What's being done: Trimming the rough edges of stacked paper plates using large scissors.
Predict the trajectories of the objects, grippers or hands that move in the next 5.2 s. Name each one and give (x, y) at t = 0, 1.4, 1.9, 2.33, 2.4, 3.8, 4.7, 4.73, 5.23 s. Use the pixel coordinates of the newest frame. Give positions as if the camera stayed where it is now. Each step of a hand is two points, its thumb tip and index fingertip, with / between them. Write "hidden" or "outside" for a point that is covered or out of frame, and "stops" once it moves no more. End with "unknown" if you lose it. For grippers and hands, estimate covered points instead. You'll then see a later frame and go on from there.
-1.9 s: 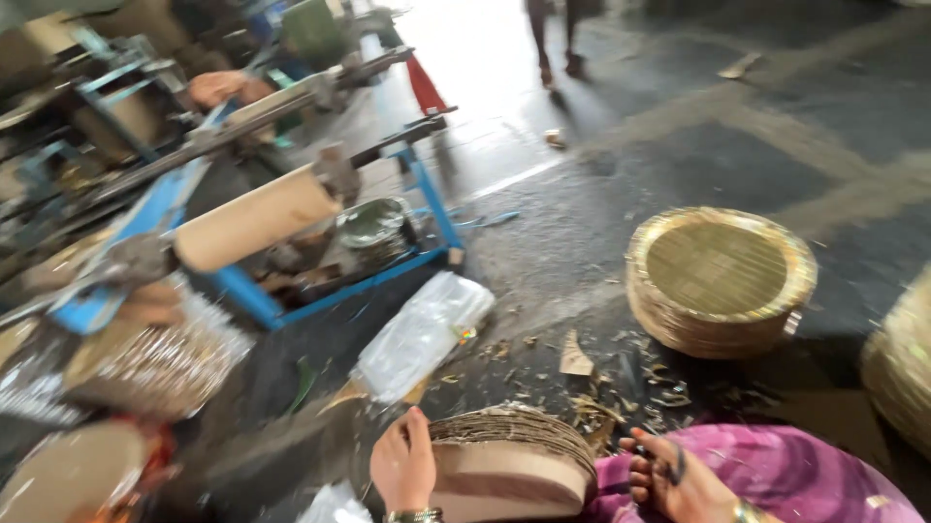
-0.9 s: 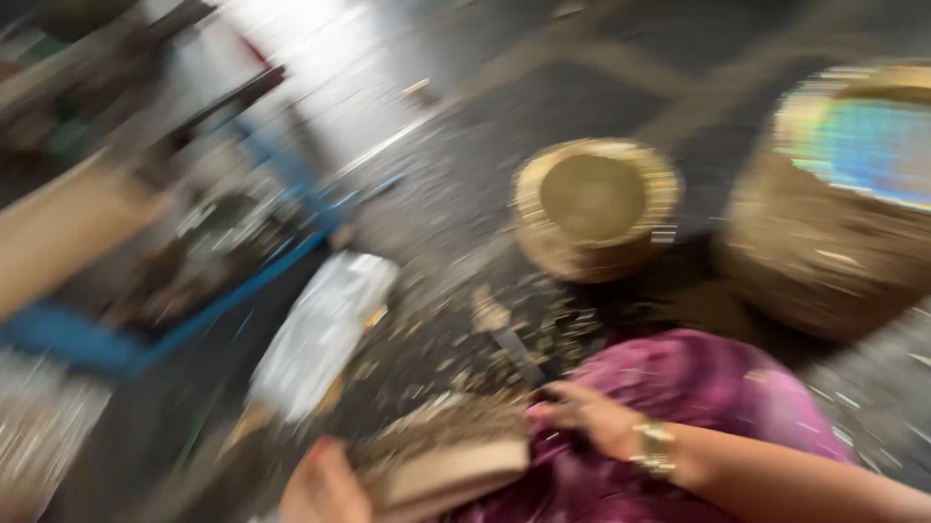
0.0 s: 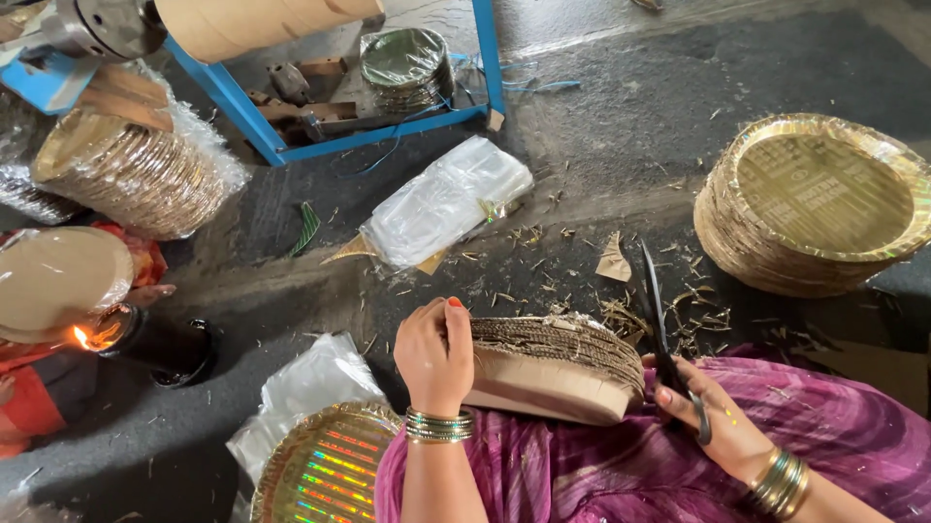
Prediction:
large black-handled scissors: (666, 366) (668, 396) (665, 382) (664, 373) (661, 368) (648, 394) (651, 392) (651, 392) (663, 388)
stack of gold paper plates: (550, 366) (532, 373) (536, 380) (538, 363) (539, 362) (551, 376) (549, 373) stops
right hand: (653, 393)/(641, 365) (659, 447)/(679, 397) (660, 434)/(675, 381) (665, 452)/(677, 366) (667, 449)/(675, 361) (656, 461)/(669, 384) (677, 481)/(664, 388) (674, 478)/(664, 390) (672, 473)/(683, 381)

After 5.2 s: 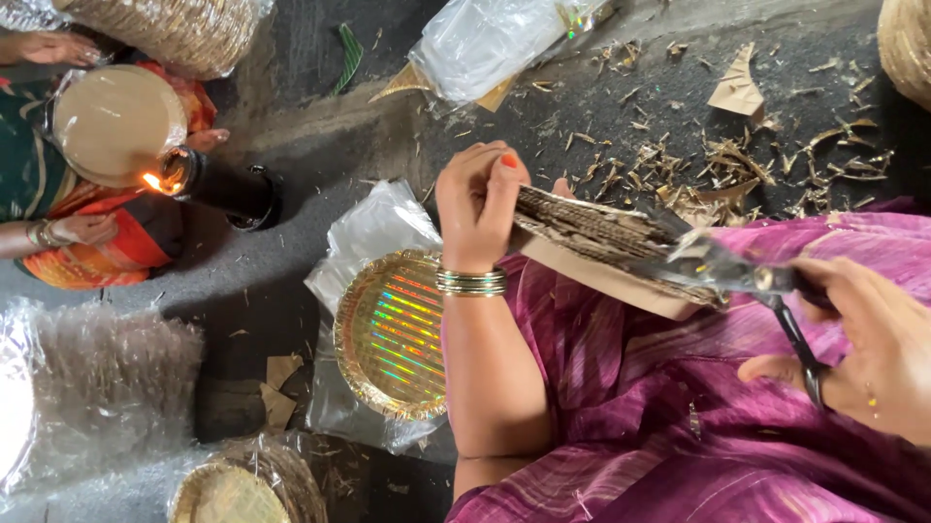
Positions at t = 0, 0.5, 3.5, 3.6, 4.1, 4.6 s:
large black-handled scissors: (759, 278) (775, 253) hidden hidden hidden hidden
stack of gold paper plates: (611, 253) (626, 257) (620, 217) (621, 216) (682, 255) (588, 212)
left hand: (514, 160)/(511, 186) (540, 163)/(542, 178) (796, 255)/(760, 269) (800, 256)/(765, 267) (520, 175)/(532, 180) (835, 260)/(759, 274)
right hand: (748, 373)/(791, 271) (751, 344)/(814, 244) (770, 308)/(764, 284) (763, 311)/(764, 283) (756, 335)/(779, 259) (688, 294)/(705, 219)

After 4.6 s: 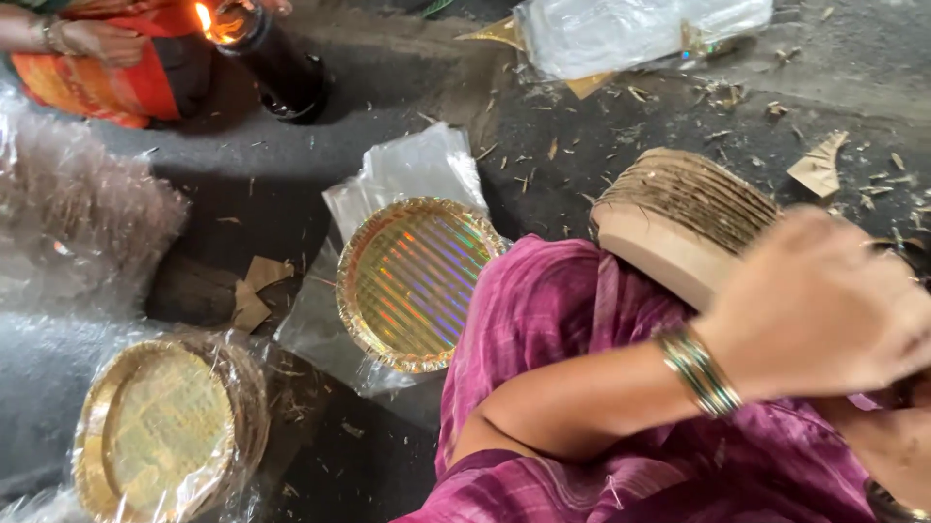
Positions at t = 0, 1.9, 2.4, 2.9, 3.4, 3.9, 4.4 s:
stack of gold paper plates: (695, 230) outside hidden hidden hidden hidden hidden
left hand: outside/(859, 330) (584, 124)/(612, 139) (634, 148)/(662, 172) (668, 154)/(697, 185) (666, 146)/(687, 182) (669, 163)/(685, 172) (577, 164)/(612, 144)
right hand: (775, 331)/(799, 271) outside unknown

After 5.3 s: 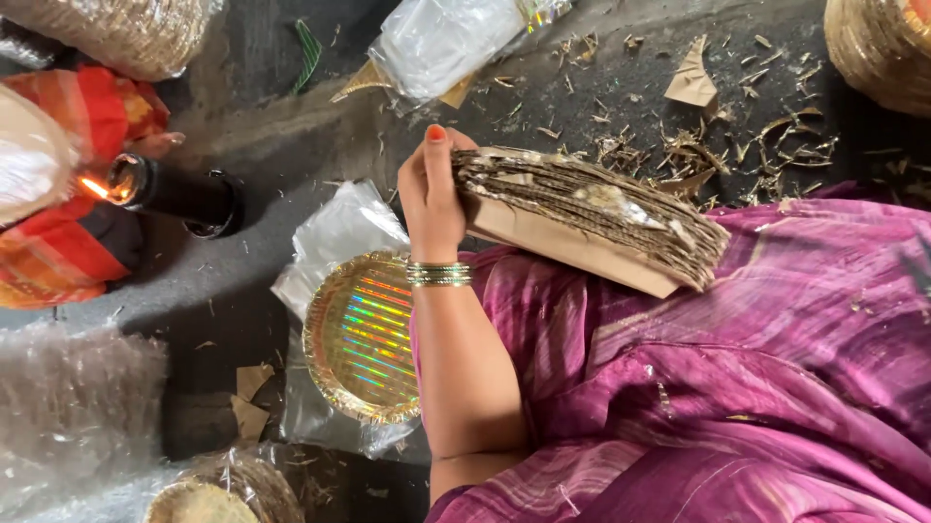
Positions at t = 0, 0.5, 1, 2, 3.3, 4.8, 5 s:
large black-handled scissors: hidden hidden (785, 254) (761, 223) (810, 187) (873, 238) (772, 221)
stack of gold paper plates: (589, 218) (584, 206) (588, 211) (594, 223) (606, 236) (564, 272) (496, 284)
left hand: (432, 132)/(468, 159) (417, 144)/(447, 158) (422, 135)/(463, 156) (444, 148)/(473, 169) (472, 137)/(505, 160) (507, 151)/(518, 179) (586, 164)/(588, 184)

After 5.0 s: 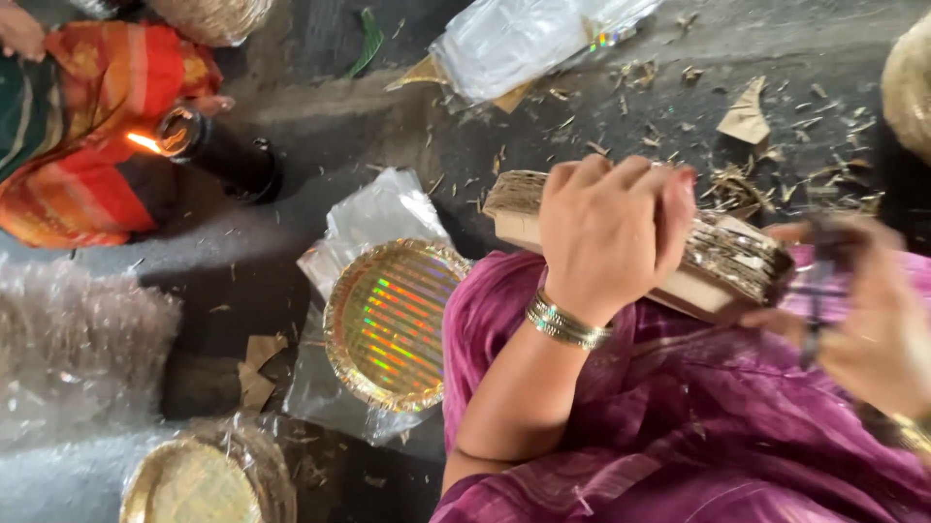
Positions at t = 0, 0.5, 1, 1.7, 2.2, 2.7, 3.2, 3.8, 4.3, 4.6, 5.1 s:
large black-handled scissors: (822, 269) (849, 276) (809, 284) (830, 279) (802, 274) (806, 275) (796, 289) (898, 353) (778, 268) (793, 273) (784, 316)
stack of gold paper plates: (647, 244) (663, 240) (654, 239) (651, 242) (644, 247) (654, 248) (657, 256) (670, 255) (640, 222) (625, 224) (648, 247)
left hand: (673, 171)/(665, 192) (531, 140)/(549, 166) (523, 144)/(534, 171) (515, 140)/(530, 172) (513, 145)/(527, 171) (525, 146)/(539, 176) (539, 151)/(548, 180) (574, 155)/(572, 176) (540, 138)/(547, 153) (527, 126)/(535, 149) (530, 152)/(538, 163)
right hand: (760, 315)/(797, 253) (789, 346)/(851, 279) (778, 351)/(859, 281) (789, 361)/(856, 282) (769, 335)/(826, 282) (772, 360)/(851, 278) (771, 357)/(791, 308) (796, 336)/(832, 281) (763, 341)/(842, 273) (778, 353)/(851, 276) (750, 380)/(767, 357)

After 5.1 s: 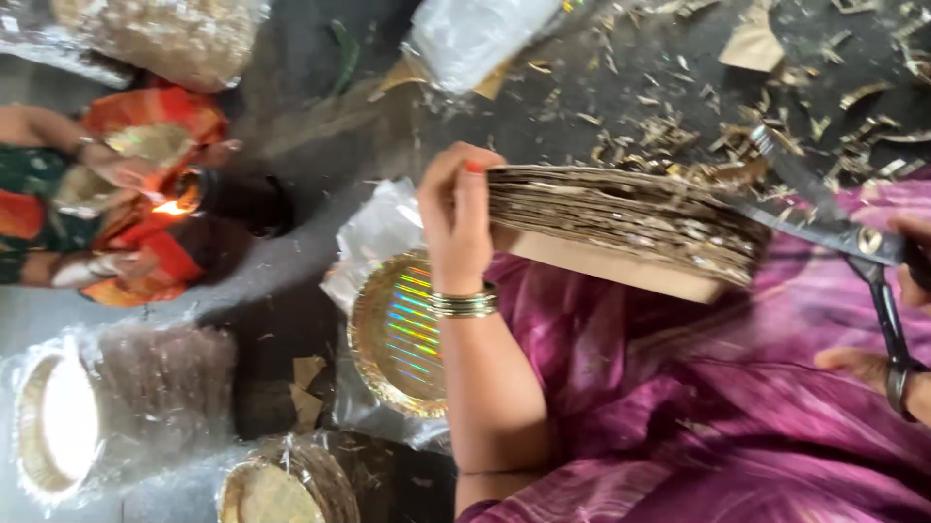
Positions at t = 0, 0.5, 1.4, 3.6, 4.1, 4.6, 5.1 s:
large black-handled scissors: (866, 241) (856, 254) (817, 235) hidden (816, 230) (792, 252) (787, 243)
stack of gold paper plates: (626, 230) (629, 215) (627, 214) (629, 215) (629, 209) (625, 218) (628, 217)
right hand: (833, 322)/(852, 291) (840, 304)/(867, 271) (814, 296)/(848, 230) unknown

